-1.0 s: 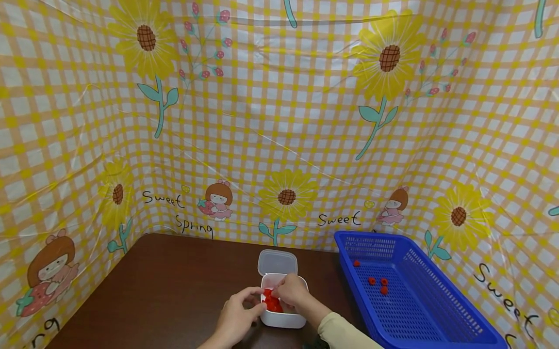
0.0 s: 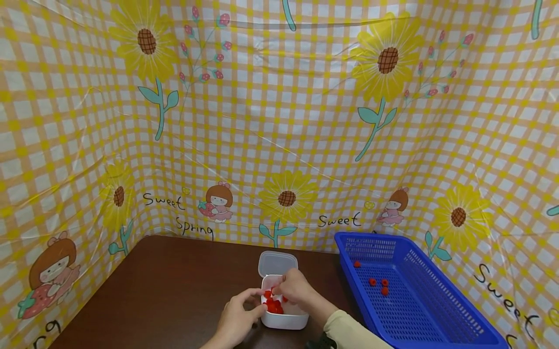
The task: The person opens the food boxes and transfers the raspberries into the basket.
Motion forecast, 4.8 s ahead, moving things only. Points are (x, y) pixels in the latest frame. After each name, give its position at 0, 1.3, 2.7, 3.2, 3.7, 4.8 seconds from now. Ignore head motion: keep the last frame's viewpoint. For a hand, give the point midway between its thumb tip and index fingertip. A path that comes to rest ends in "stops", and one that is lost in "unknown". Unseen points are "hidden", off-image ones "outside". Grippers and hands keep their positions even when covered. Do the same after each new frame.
red raspberry: (273, 291) (315, 256) (364, 283) stops
right hand: (289, 291) (328, 255) (387, 268) (364, 259) (347, 251) (306, 263)

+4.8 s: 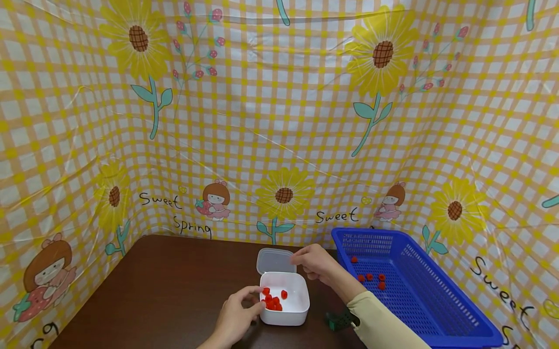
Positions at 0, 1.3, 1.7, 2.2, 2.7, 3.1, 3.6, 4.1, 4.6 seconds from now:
red raspberry: (266, 291) (266, 291) (266, 291) (266, 292) (265, 293) (266, 293) (266, 291) (267, 288) (276, 279)
right hand: (304, 260) (283, 283) (282, 288) (283, 291) (282, 293) (283, 294) (285, 293) (287, 290) (293, 280)

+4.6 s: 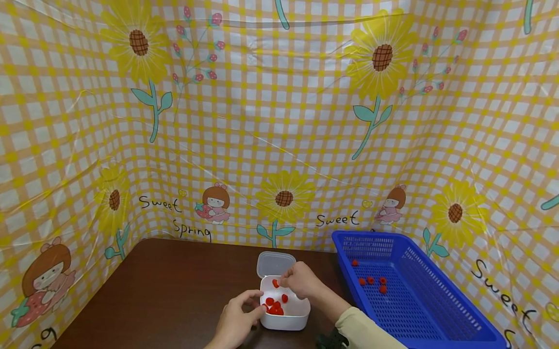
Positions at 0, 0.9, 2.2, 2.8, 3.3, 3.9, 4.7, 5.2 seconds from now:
red raspberry: (276, 283) (311, 257) (363, 256) (376, 270) (372, 273) stops
right hand: (293, 284) (329, 256) (383, 258) (395, 266) (399, 264) (365, 257) (332, 253) (318, 263)

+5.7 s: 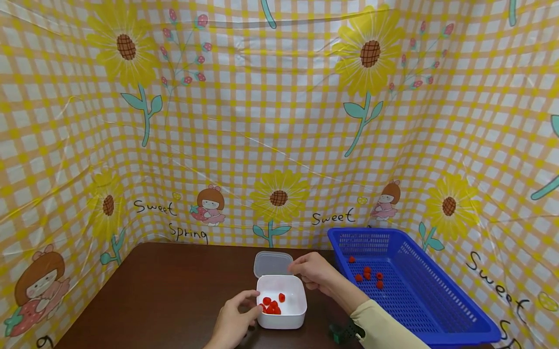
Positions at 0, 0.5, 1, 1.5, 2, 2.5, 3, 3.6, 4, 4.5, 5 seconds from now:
red raspberry: (266, 301) (266, 301) (266, 301) (266, 301) (265, 302) (266, 302) (266, 302) (266, 300) (267, 294) (273, 282) (287, 269)
right hand: (302, 269) (288, 278) (279, 288) (278, 296) (277, 297) (279, 299) (279, 299) (279, 296) (280, 291) (286, 279) (300, 265)

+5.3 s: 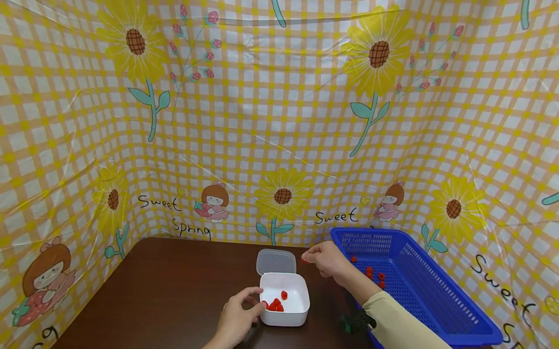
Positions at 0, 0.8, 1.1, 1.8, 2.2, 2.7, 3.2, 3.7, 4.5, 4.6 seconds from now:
red raspberry: (305, 259) (338, 248) (351, 248) (367, 258) (371, 267) (372, 287) stops
right hand: (317, 256) (350, 243) (361, 244) (384, 255) (388, 261) (389, 262) (359, 248) (333, 251) (307, 273) (306, 276)

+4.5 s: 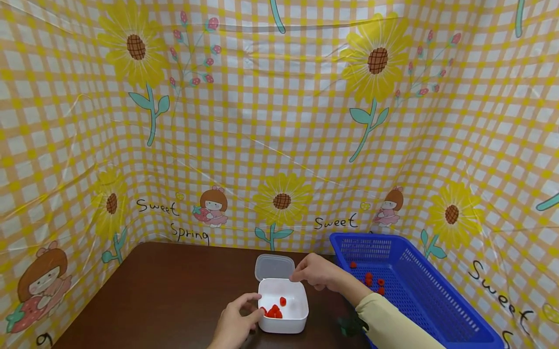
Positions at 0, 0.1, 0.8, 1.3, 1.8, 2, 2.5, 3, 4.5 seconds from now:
red raspberry: (283, 302) (283, 302) (283, 302) (283, 302) (283, 302) (283, 303) (274, 303) (267, 302) (265, 301)
right hand: (306, 279) (305, 282) (295, 289) (292, 290) (296, 293) (297, 294) (295, 299) (287, 301) (281, 301)

